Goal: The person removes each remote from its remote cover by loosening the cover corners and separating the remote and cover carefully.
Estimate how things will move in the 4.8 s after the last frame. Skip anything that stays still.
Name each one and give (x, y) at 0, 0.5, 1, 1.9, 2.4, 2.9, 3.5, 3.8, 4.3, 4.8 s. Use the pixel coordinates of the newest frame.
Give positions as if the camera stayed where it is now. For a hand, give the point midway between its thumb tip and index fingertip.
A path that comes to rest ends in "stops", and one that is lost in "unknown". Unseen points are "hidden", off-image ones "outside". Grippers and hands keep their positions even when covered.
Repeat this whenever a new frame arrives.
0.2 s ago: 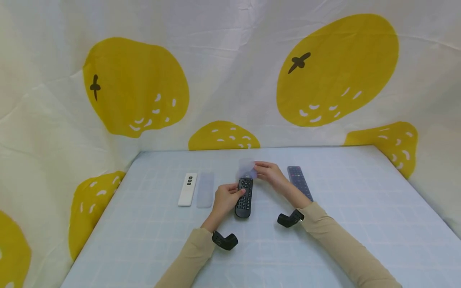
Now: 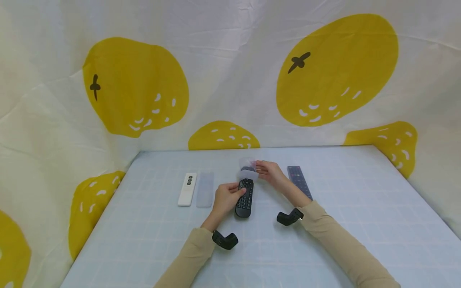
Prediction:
rounded black remote: (245, 193) (248, 197) (246, 194) (249, 200) (248, 202) (244, 197) (240, 188) (238, 189) stops
clear silicone remote cover: (248, 170) (250, 176) (247, 175) (252, 170) (254, 163) (259, 164) (260, 176) (257, 185) (256, 188) (256, 192)
left hand: (242, 188) (245, 193) (243, 191) (246, 196) (246, 199) (243, 193) (236, 185) (234, 184) (233, 186) (231, 187)
right hand: (255, 163) (255, 161) (253, 168) (256, 160) (261, 155) (267, 150) (265, 165) (262, 173) (261, 180) (262, 184)

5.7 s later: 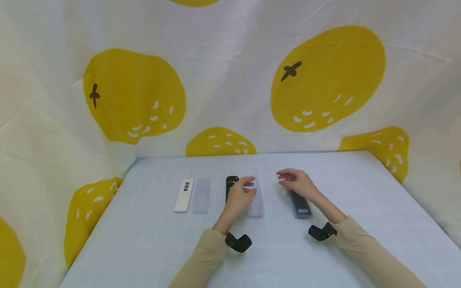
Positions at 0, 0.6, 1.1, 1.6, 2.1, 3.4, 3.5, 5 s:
long rectangular black remote: (299, 200) (299, 200) (297, 193) (299, 192) (300, 193) (301, 183) (302, 182) (302, 178)
long translucent remote cover: (299, 200) (299, 200) (297, 193) (299, 192) (300, 193) (301, 183) (302, 182) (302, 178)
left hand: (255, 185) (289, 195) (293, 194) (291, 192) (291, 192) (295, 185) (295, 184) (291, 174)
right hand: (279, 179) (311, 180) (306, 186) (304, 189) (306, 190) (307, 184) (306, 183) (304, 176)

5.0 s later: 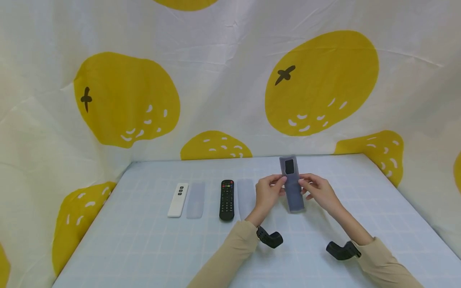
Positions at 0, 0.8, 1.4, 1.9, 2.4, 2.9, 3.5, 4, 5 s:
long rectangular black remote: (292, 185) (291, 187) (290, 195) (290, 199) stops
long translucent remote cover: (292, 185) (291, 187) (290, 195) (290, 199) stops
left hand: (286, 178) (285, 184) (284, 190) (284, 198) (284, 205) (281, 183) (278, 181) (279, 180) (280, 176)
right hand: (300, 180) (297, 182) (296, 190) (296, 196) (296, 201) (295, 193) (289, 181) (289, 181) (290, 174)

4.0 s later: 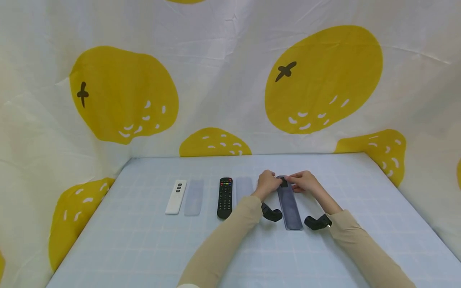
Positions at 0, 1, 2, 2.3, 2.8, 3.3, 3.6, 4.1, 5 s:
long rectangular black remote: (289, 202) (289, 200) (287, 194) (287, 189) (285, 184) stops
long translucent remote cover: (289, 202) (289, 200) (287, 194) (287, 189) (285, 184) (285, 185) stops
left hand: (278, 179) (279, 174) (280, 166) (280, 163) (279, 158) (279, 160) (279, 158) (278, 158) (282, 162)
right hand: (288, 180) (289, 172) (292, 164) (294, 162) (295, 156) (296, 157) (296, 157) (294, 158) (298, 162)

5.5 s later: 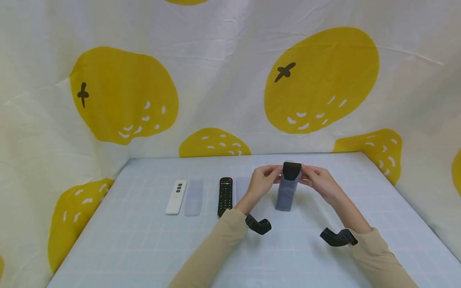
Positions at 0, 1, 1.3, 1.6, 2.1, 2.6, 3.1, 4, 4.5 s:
left hand: (283, 168) (282, 175) (281, 177) (282, 178) (282, 180) (281, 181) (282, 183) (283, 184) (283, 177)
right hand: (300, 168) (299, 177) (298, 178) (300, 180) (302, 181) (301, 183) (300, 185) (300, 185) (301, 177)

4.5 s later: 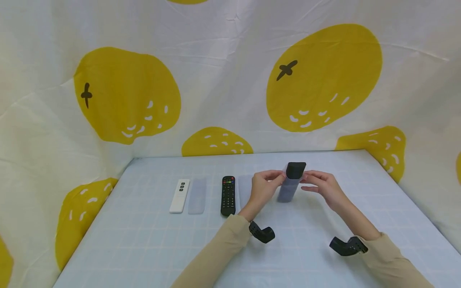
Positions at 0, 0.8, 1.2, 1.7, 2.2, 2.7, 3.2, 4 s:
right hand: (304, 175) (299, 178) (300, 183) (299, 179) (298, 178) (297, 179) (298, 181) (299, 184)

